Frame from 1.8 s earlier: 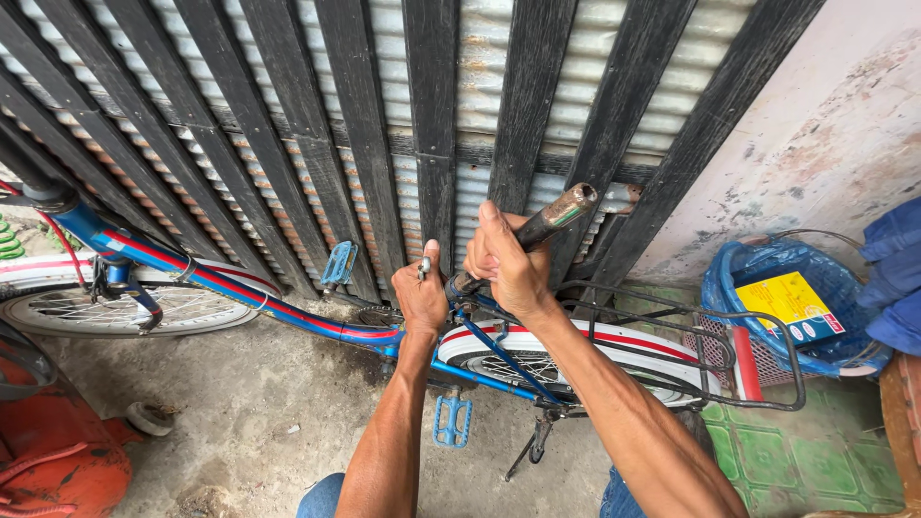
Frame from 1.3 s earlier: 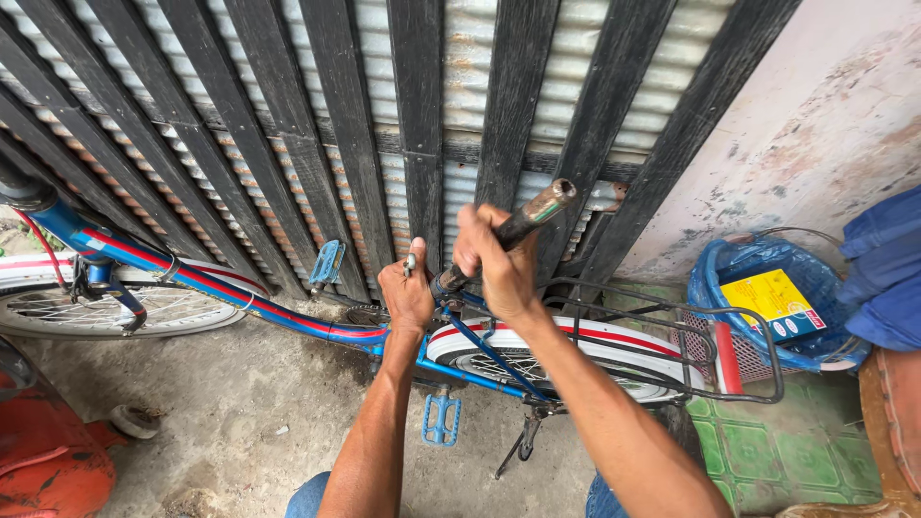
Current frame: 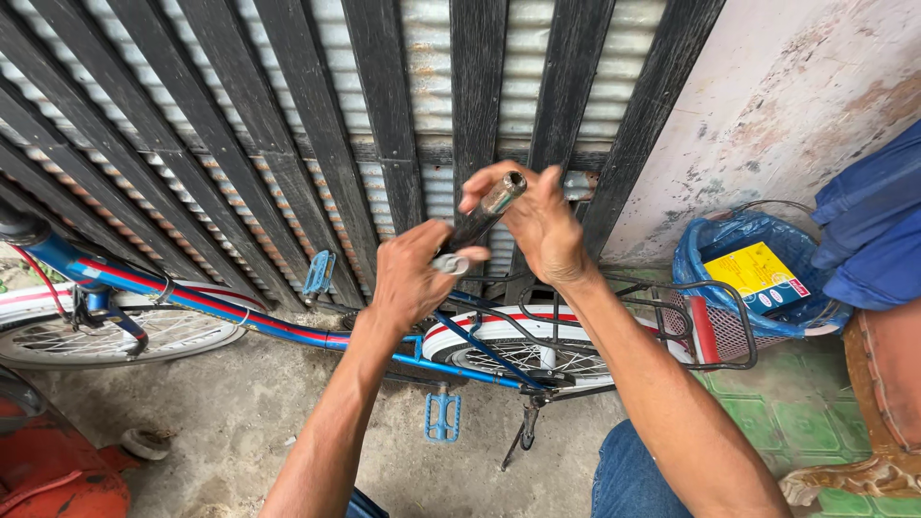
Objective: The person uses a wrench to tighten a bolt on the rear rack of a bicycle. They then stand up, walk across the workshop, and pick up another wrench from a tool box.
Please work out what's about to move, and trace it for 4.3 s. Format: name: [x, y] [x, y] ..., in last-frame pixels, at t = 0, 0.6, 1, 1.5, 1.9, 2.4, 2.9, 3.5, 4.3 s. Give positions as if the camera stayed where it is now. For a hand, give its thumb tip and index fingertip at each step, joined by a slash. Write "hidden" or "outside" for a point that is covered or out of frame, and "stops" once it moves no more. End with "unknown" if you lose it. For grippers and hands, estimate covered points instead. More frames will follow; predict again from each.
silver ring-end wrench: [449, 263] [412, 274] [411, 281] [398, 273] [393, 270] [408, 278] [411, 276] [423, 271] [420, 270]
left hand: [480, 257]/[444, 252] [417, 247]/[426, 267] [415, 251]/[422, 268] [398, 244]/[413, 250] [395, 240]/[409, 247] [409, 247]/[427, 263] [413, 247]/[426, 268] [425, 240]/[436, 267] [424, 241]/[433, 269]
right hand: [492, 188]/[481, 214] [460, 268]/[474, 281] [471, 251]/[461, 245] [403, 254]/[396, 257] [412, 261]/[390, 251] [444, 274]/[439, 278] [479, 250]/[494, 253] [461, 243]/[477, 252] [467, 261]/[474, 282]

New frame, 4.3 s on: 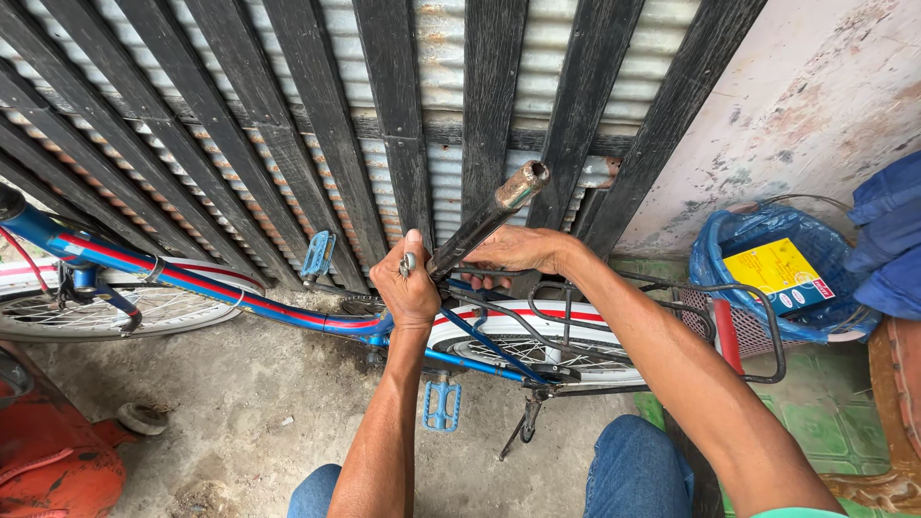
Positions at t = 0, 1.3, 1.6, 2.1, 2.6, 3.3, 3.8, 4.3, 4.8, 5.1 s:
silver ring-end wrench: [406, 263] [400, 264] [396, 263] [394, 266] [393, 266] [391, 259] [389, 255] [386, 256] [390, 259] [393, 260]
left hand: [411, 231]/[421, 262] [403, 231]/[411, 265] [399, 231]/[410, 262] [396, 230]/[411, 256] [392, 231]/[409, 257] [389, 225]/[410, 245] [387, 224]/[405, 252] stops
right hand: [460, 254]/[467, 278] [438, 212]/[438, 215] [423, 210]/[421, 213] [399, 238]/[379, 229] [402, 240]/[393, 238] [402, 244]/[416, 252] [418, 221]/[424, 258] [426, 227]/[455, 267] [427, 234]/[462, 260] [431, 230]/[474, 238]

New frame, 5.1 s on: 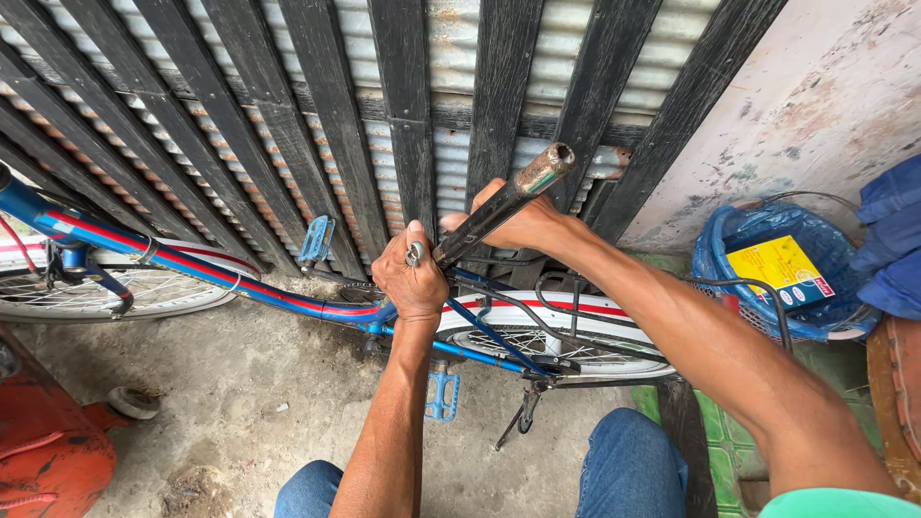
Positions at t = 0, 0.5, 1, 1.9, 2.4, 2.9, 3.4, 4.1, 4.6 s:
small metal wrench: hidden hidden [495, 245] hidden hidden hidden hidden hidden [516, 232]
right hand: [452, 224]/[493, 232] [491, 221]/[499, 216] [489, 255]/[483, 237] [490, 220]/[474, 213] [461, 251]/[453, 246] [462, 279]/[464, 260] [465, 277]/[466, 264] [464, 279]/[481, 249] [488, 235]/[486, 228]

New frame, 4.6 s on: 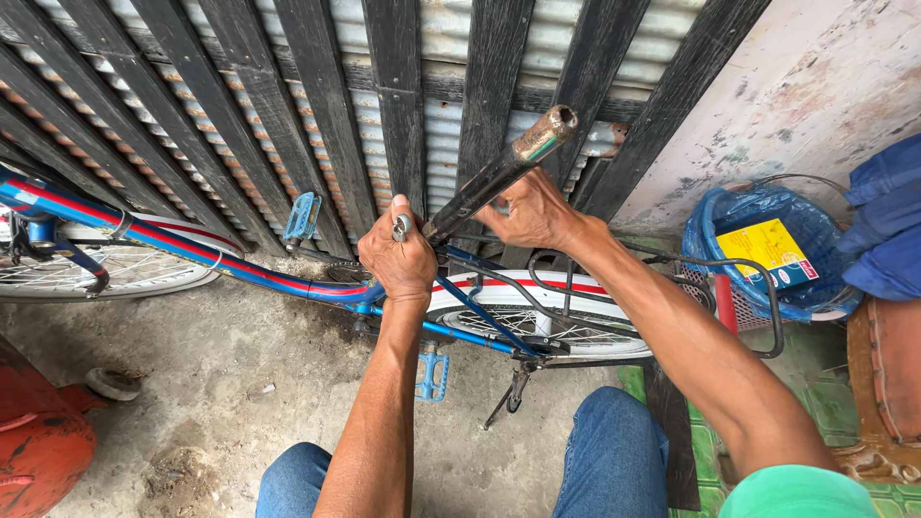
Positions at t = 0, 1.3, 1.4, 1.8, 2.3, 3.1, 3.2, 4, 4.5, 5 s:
silver ring-end wrench: [400, 227] [423, 210] [442, 212] [438, 208] [439, 212] [449, 217] [452, 216] [452, 231] [441, 229] [434, 228]
small metal wrench: [498, 207] [486, 218] [486, 214] [461, 172] hidden hidden hidden hidden hidden hidden
left hand: [396, 196]/[417, 224] [426, 171]/[434, 201] [452, 167]/[449, 199] [446, 160]/[447, 191] [443, 165]/[450, 191] [449, 168]/[452, 196] [450, 171]/[455, 198] [458, 181]/[462, 202] [443, 178]/[447, 206] [434, 179]/[442, 205]
right hand: [469, 209]/[467, 202] [474, 237]/[503, 234] [478, 225]/[489, 220] [470, 188]/[455, 154] [409, 153]/[394, 154] [346, 183]/[379, 207] [351, 194]/[391, 215] [348, 227]/[381, 242] [375, 173]/[365, 192] [398, 209]/[378, 203]

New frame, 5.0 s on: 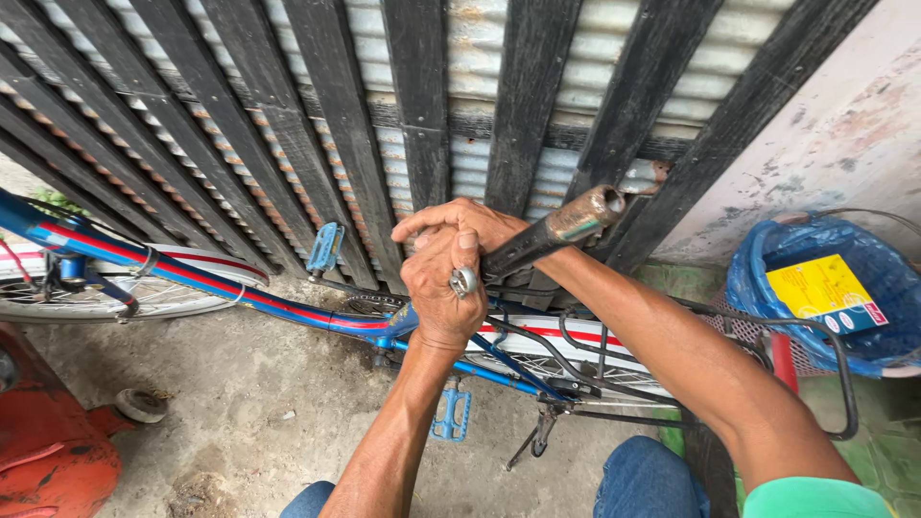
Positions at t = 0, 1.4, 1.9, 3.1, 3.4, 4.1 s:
silver ring-end wrench: [462, 282] [459, 270] [454, 266] [420, 286] [425, 293] [427, 302]
small metal wrench: hidden hidden [481, 239] [482, 258] [477, 256] [475, 274]
left hand: [464, 231]/[472, 256] [459, 220]/[474, 240] [457, 217]/[466, 245] [424, 248]/[431, 274] [428, 252]/[432, 279] [426, 260]/[438, 285]
right hand: [424, 256]/[404, 246] [545, 182]/[458, 228] [589, 180]/[509, 227] [574, 159]/[519, 231] [539, 135]/[495, 223] [380, 243]/[391, 274]

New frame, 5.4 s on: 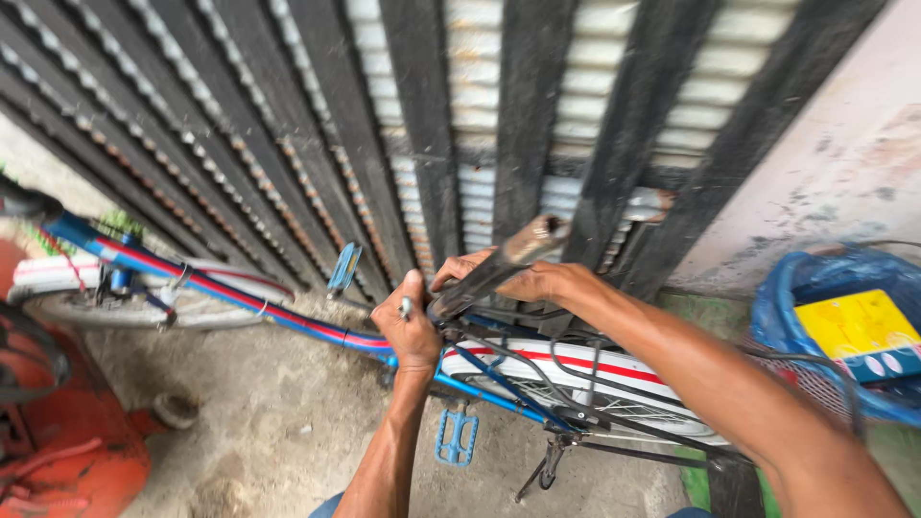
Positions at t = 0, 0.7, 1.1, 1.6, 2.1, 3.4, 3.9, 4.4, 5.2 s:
silver ring-end wrench: [406, 308] [409, 299] [413, 304] [423, 313] [415, 283] [447, 289] [448, 289] [450, 288] [466, 311]
left hand: [411, 273]/[425, 300] [417, 268]/[436, 270] [421, 273]/[438, 275] [426, 278]/[442, 288] [426, 260]/[426, 289] [455, 260]/[465, 280] [459, 260]/[465, 289] [456, 262]/[465, 273] [494, 287]/[483, 248]
right hand: [449, 266]/[435, 286] [482, 278]/[474, 268] [476, 350]/[485, 282] [482, 345]/[480, 278] [479, 347]/[488, 276] [736, 337]/[758, 354] [733, 329]/[757, 349] [540, 353]/[580, 276] [540, 349]/[566, 279]

